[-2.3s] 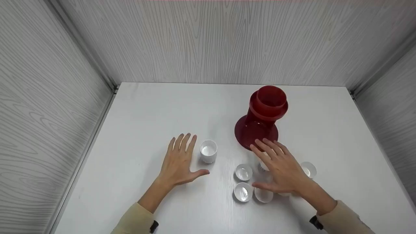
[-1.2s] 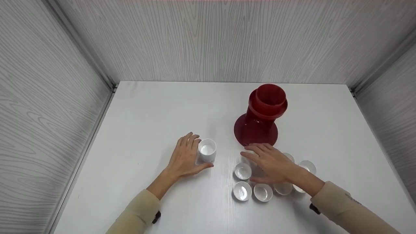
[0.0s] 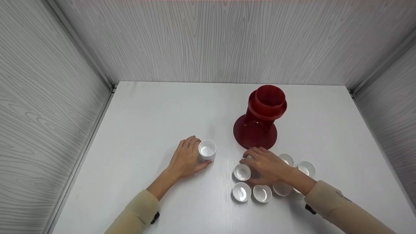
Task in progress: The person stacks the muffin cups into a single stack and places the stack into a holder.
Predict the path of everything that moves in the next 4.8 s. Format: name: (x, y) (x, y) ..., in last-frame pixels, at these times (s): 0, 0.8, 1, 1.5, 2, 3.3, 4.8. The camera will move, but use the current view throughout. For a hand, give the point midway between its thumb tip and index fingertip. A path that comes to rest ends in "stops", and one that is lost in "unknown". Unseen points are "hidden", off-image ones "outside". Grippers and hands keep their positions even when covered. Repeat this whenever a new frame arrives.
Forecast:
white muffin cup: (242, 172) (240, 172) (241, 169) (241, 161) (237, 157) (223, 148) (210, 146)
right hand: (241, 168) (238, 168) (238, 166) (239, 157) (235, 152) (221, 144) (208, 142)

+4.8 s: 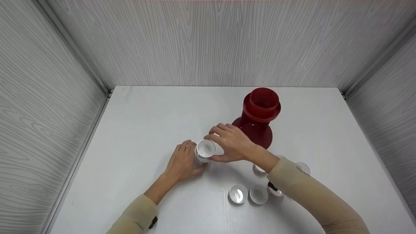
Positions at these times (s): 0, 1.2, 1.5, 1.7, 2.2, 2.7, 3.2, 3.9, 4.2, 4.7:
right hand: (204, 144) (202, 147) (202, 147) (202, 147) (201, 148) (202, 147) (207, 144) (224, 145) (231, 146) (241, 150)

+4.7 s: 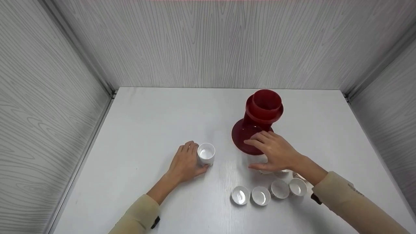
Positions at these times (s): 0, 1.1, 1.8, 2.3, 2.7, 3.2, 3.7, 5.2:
white muffin cup: (262, 169) (262, 169) (264, 166) (265, 166) (265, 166) (264, 166) (261, 164) (246, 158)
right hand: (244, 151) (259, 159) (261, 163) (261, 164) (262, 164) (260, 164) (257, 162) (242, 154)

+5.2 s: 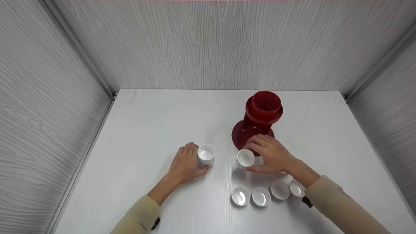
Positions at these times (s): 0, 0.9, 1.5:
white muffin cup: (246, 158) (232, 154) (224, 152)
right hand: (242, 155) (229, 151) (220, 150)

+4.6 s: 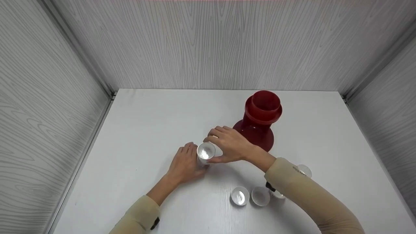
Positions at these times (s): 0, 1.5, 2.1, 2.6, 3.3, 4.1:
right hand: (203, 148) (202, 148) (209, 147) (221, 150) (235, 158) (241, 174)

